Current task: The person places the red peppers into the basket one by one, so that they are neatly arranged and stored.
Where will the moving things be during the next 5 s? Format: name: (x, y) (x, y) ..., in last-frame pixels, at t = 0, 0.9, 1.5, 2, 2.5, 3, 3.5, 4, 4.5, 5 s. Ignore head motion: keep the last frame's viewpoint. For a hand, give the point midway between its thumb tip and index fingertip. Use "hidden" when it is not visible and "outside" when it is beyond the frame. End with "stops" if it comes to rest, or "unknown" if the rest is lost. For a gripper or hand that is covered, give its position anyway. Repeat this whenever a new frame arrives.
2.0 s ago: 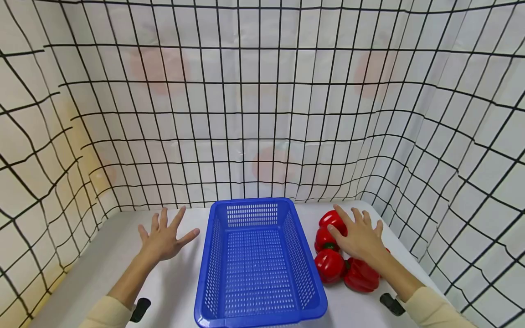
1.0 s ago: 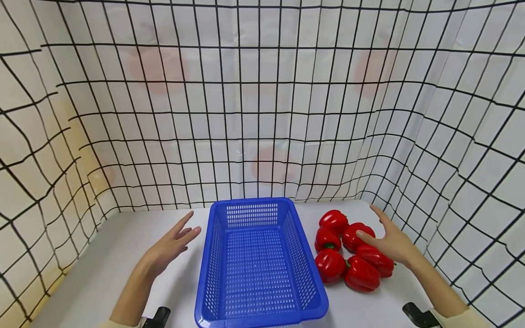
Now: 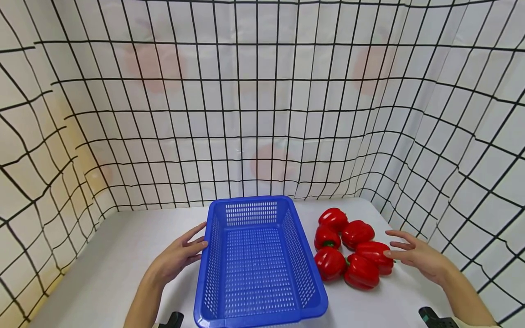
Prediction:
red bell pepper: (375, 257) (375, 257) (376, 257) (376, 256) (378, 245) (366, 230) (345, 223) (320, 215) (296, 207) (270, 211)
right hand: (388, 240) (387, 249) (387, 254) (388, 253) (388, 239) (374, 221) (350, 213) (323, 207) (298, 200) (269, 205)

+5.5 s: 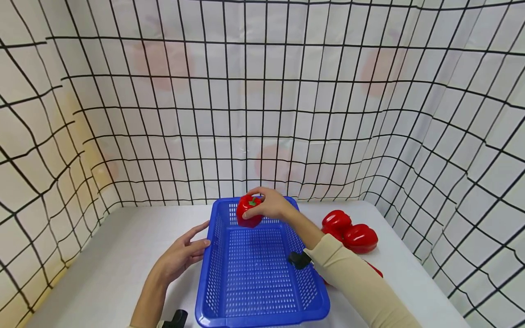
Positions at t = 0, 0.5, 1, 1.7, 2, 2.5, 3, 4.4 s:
red bell pepper: (250, 210) (237, 212) (237, 217) (240, 222) (240, 225) stops
right hand: (249, 205) (236, 206) (237, 212) (239, 217) (239, 220) (238, 221) (239, 222) (248, 211)

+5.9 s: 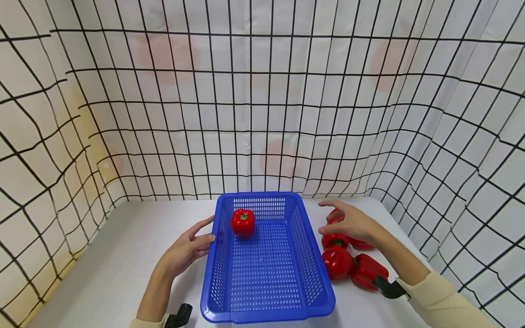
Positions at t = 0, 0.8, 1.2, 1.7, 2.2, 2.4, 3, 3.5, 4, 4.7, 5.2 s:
red bell pepper: (369, 272) (369, 272) (369, 272) (369, 272) (370, 273) (370, 273) (376, 272) (374, 252) (358, 230) (335, 214) (315, 208)
right hand: (322, 216) (355, 241) (360, 255) (360, 262) (362, 265) (363, 265) (370, 263) (369, 244) (357, 224) (334, 205) (317, 199)

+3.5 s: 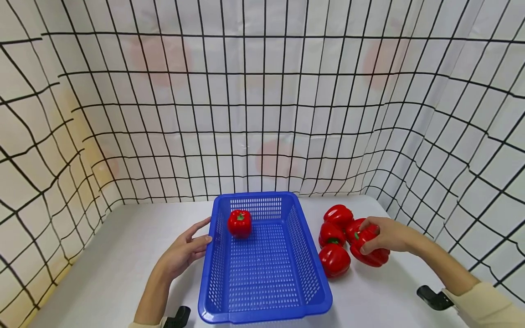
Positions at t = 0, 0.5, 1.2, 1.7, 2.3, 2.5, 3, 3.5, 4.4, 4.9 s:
red bell pepper: (369, 249) (354, 228) (331, 212) (311, 206) (295, 204) (291, 205) (283, 207) (280, 212) (275, 213) (273, 215)
right hand: (365, 242) (352, 222) (330, 204) (313, 198) (299, 196) (296, 197) (287, 201) (284, 208) (280, 210) (279, 213)

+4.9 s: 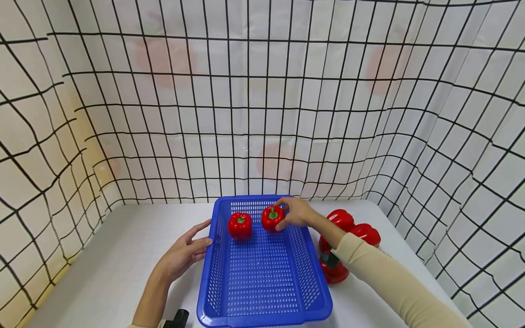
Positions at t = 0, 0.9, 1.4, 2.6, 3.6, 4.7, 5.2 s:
right hand: (279, 216) (278, 219) (277, 221) (282, 218) (310, 217) (331, 239) (333, 247)

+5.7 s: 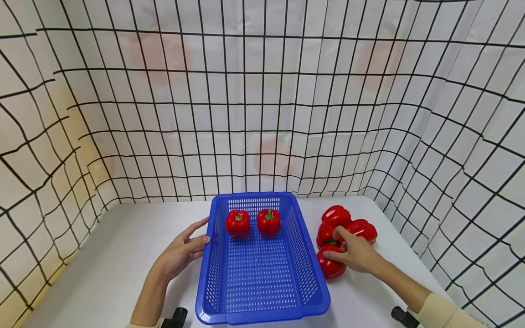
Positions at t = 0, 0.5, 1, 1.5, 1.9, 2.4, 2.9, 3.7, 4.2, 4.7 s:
red bell pepper: (331, 262) (331, 263) (330, 264) (328, 264) (327, 263) (328, 262) (331, 260) (332, 262) (333, 263) (338, 243)
right hand: (332, 248) (330, 251) (329, 253) (327, 254) (323, 252) (328, 253) (331, 254) (330, 256) (334, 257) (338, 239)

